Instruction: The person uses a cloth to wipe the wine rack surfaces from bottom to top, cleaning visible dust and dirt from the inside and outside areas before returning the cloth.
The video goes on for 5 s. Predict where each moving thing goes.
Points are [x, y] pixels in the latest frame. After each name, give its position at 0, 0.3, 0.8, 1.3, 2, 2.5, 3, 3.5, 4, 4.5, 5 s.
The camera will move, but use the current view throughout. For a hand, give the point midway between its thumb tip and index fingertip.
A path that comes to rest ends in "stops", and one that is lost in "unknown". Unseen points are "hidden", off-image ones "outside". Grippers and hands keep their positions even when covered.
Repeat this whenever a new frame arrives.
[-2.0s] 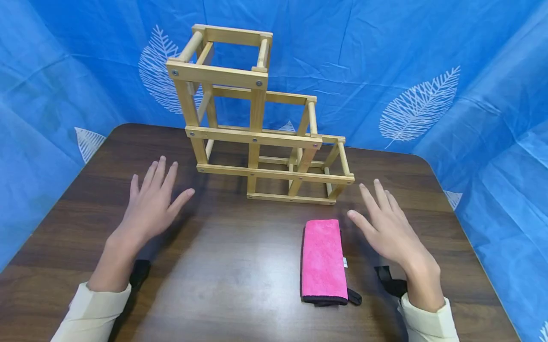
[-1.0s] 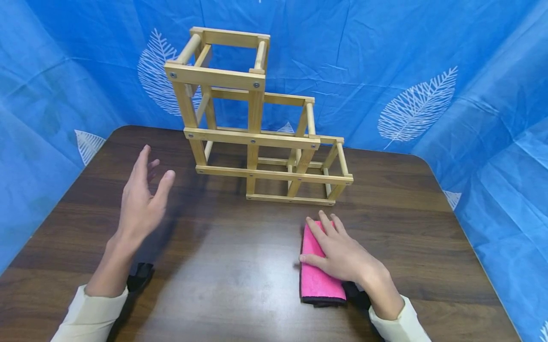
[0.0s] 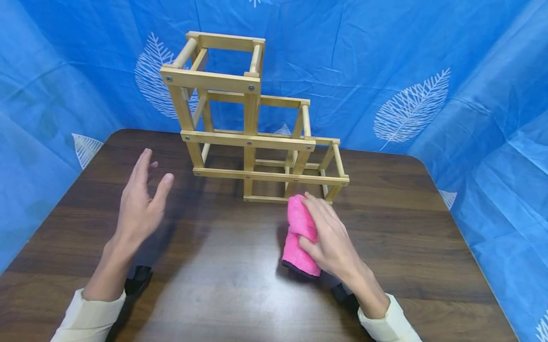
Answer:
pink cloth with black trim: [303, 237] [308, 226] [313, 208] [323, 174] [311, 170] [309, 170] [304, 170] [299, 170] [290, 170] [266, 172] [247, 172]
left hand: [161, 161] [166, 162] [169, 135] [185, 129] stops
right hand: [303, 218] [308, 214] [322, 194] [330, 163] [309, 160] [305, 164] [300, 162] [294, 163] [288, 166] [259, 165] [239, 166]

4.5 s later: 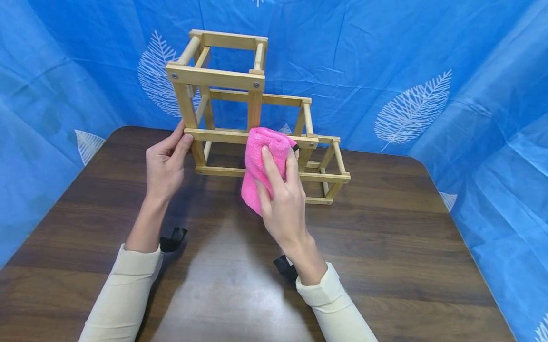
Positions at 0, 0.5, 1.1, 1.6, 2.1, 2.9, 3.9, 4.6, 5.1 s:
pink cloth with black trim: [267, 170] [249, 170] [226, 170] [237, 171] [257, 169] [284, 162] [290, 163] [286, 165] [273, 166]
right hand: [260, 164] [240, 164] [218, 166] [232, 162] [260, 159] [289, 153] [297, 154] [294, 156] [277, 157]

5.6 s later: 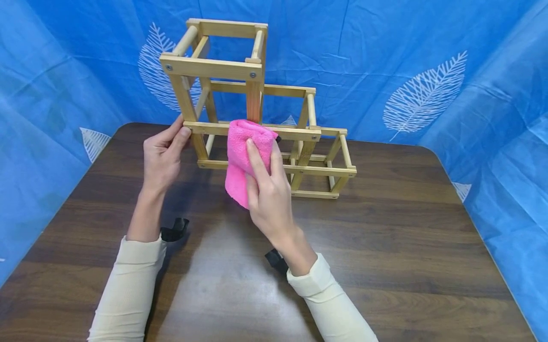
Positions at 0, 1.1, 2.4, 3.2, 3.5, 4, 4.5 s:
pink cloth with black trim: [250, 162] [212, 164] [255, 159] [302, 153] [333, 141] [350, 138] [315, 144]
right hand: [248, 157] [210, 156] [265, 146] [314, 136] [343, 130] [373, 129] [321, 126]

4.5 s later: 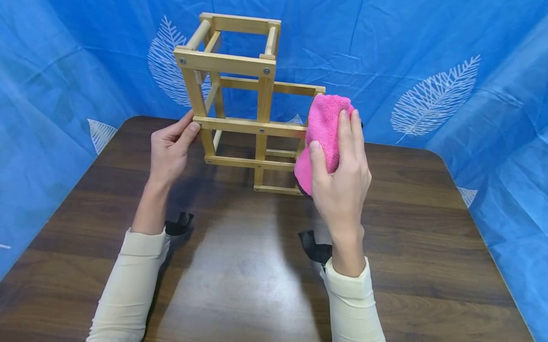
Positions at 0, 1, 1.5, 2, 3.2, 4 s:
pink cloth with black trim: [325, 143] [305, 145] [255, 146] [255, 147] [234, 171] [233, 172]
right hand: [332, 125] [309, 134] [251, 150] [255, 153] [229, 168] [233, 170]

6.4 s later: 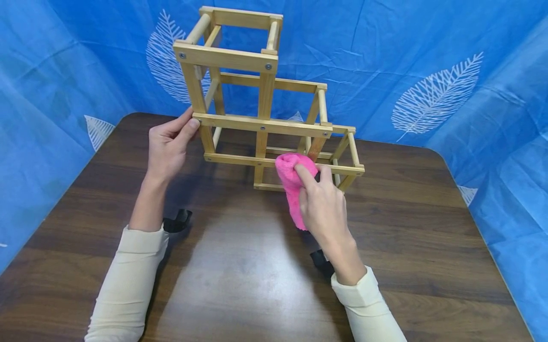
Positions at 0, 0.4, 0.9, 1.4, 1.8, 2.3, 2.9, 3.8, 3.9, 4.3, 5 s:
pink cloth with black trim: [297, 183] [301, 182] [317, 186] [337, 188] [357, 190] [356, 189] [337, 186] [322, 186] [320, 186] [317, 183] [339, 154]
right hand: [302, 176] [307, 176] [321, 180] [342, 180] [362, 179] [362, 176] [341, 175] [324, 178] [321, 178] [319, 175] [343, 152]

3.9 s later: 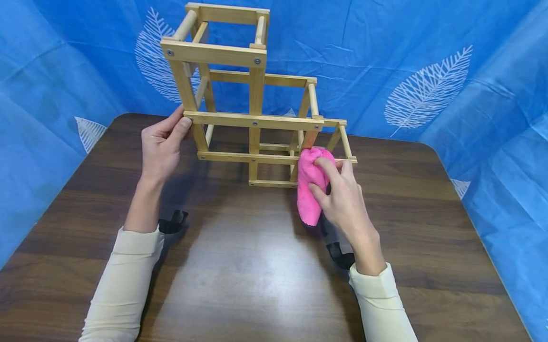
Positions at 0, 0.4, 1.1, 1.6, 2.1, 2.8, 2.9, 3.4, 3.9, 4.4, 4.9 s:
pink cloth with black trim: [313, 182] [311, 179] [330, 149] [319, 146] [321, 155] [319, 156] [316, 156] [317, 159] [311, 162] [308, 164] [289, 172]
right hand: [315, 174] [313, 171] [334, 147] [311, 153] [330, 150] [327, 149] [321, 150] [327, 150] [322, 155] [316, 158] [296, 166]

